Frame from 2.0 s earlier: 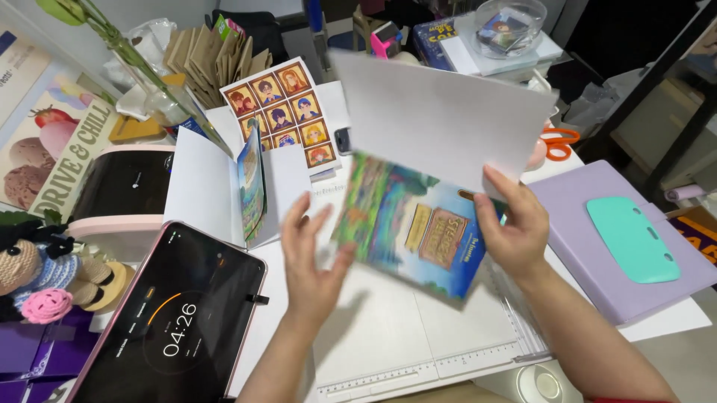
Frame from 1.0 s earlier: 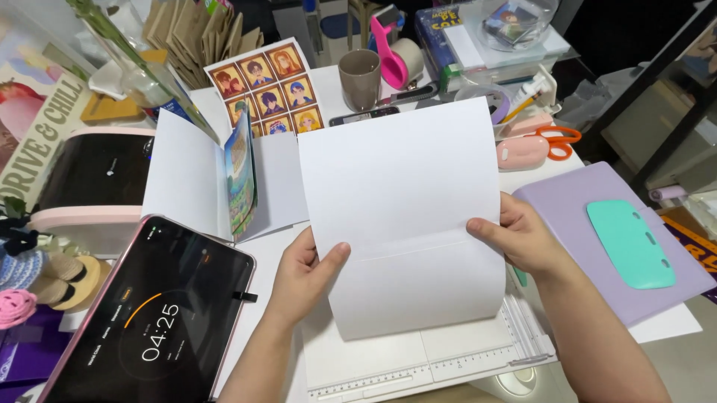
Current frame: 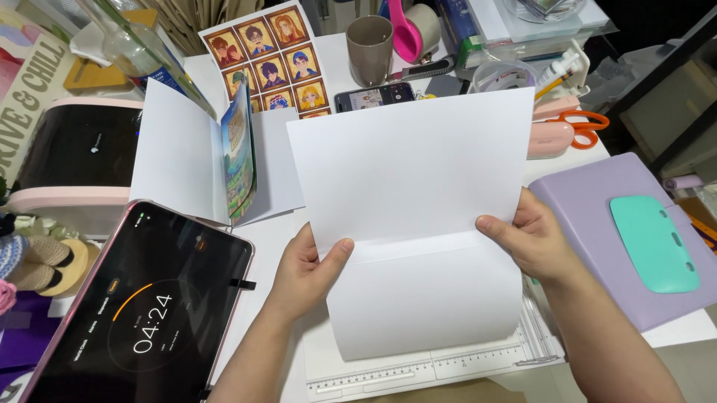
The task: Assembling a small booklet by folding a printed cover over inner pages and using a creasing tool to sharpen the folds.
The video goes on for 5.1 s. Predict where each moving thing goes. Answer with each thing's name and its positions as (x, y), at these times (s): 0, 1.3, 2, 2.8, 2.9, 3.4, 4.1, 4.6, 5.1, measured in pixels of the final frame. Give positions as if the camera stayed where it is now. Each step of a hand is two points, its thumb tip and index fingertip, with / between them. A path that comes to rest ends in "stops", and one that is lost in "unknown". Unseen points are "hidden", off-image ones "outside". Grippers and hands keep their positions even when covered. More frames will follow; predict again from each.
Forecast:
printed Stardew Valley cover sheet: (417, 229) (436, 307) (430, 290) (432, 314) (432, 323) (447, 366) (460, 372) (451, 356) (453, 354)
left hand: (347, 238)/(349, 226) (418, 291)/(414, 236) (426, 287)/(407, 242) (431, 258)/(412, 261) (433, 265)/(412, 268) (462, 335)/(403, 335) (430, 324)/(373, 327) (387, 310)/(348, 319) (366, 292)/(333, 309)
right hand: (483, 216)/(481, 192) (500, 256)/(479, 274) (470, 247)/(463, 239) (441, 253)/(447, 256) (442, 259)/(451, 261) (470, 323)/(514, 323) (493, 313)/(538, 310) (512, 303)/(569, 291) (525, 282)/(559, 283)

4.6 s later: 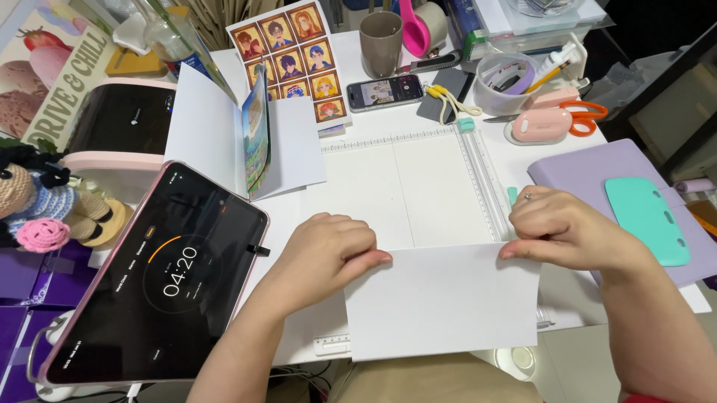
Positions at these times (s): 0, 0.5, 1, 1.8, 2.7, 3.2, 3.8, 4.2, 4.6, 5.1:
printed Stardew Valley cover sheet: (444, 296) (446, 296) (451, 290) (417, 229) (442, 239) (406, 240) (404, 237) (397, 209) (389, 197) (405, 193)
left hand: (388, 255)/(353, 263) (369, 241)/(340, 255) (371, 240)/(336, 251) (325, 185)/(317, 216) (355, 203)/(354, 195) (344, 265)/(366, 252) (347, 263)/(360, 255) (364, 244)/(346, 245) (360, 240)/(337, 236) (279, 204)/(324, 186)
right hand: (501, 252)/(551, 240) (513, 233)/(545, 237) (511, 229)/(554, 223) (509, 187)/(485, 133) (482, 170)/(482, 166) (462, 230)/(456, 230) (456, 242)/(442, 236) (448, 231)/(447, 206) (441, 223)/(453, 191) (464, 203)/(454, 191)

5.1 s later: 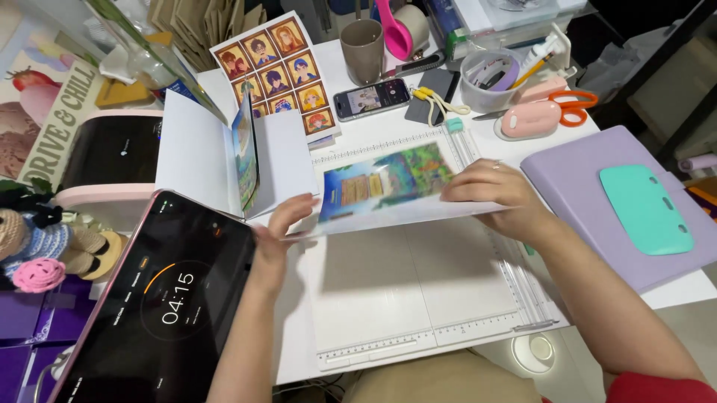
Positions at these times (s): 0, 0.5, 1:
printed Stardew Valley cover sheet: (392, 204) (393, 169) (387, 177)
left hand: (266, 226)/(313, 201) (322, 196)/(317, 164) (311, 194)/(317, 169)
right hand: (452, 209)/(442, 198) (489, 164)/(459, 165) (455, 202)/(457, 116)

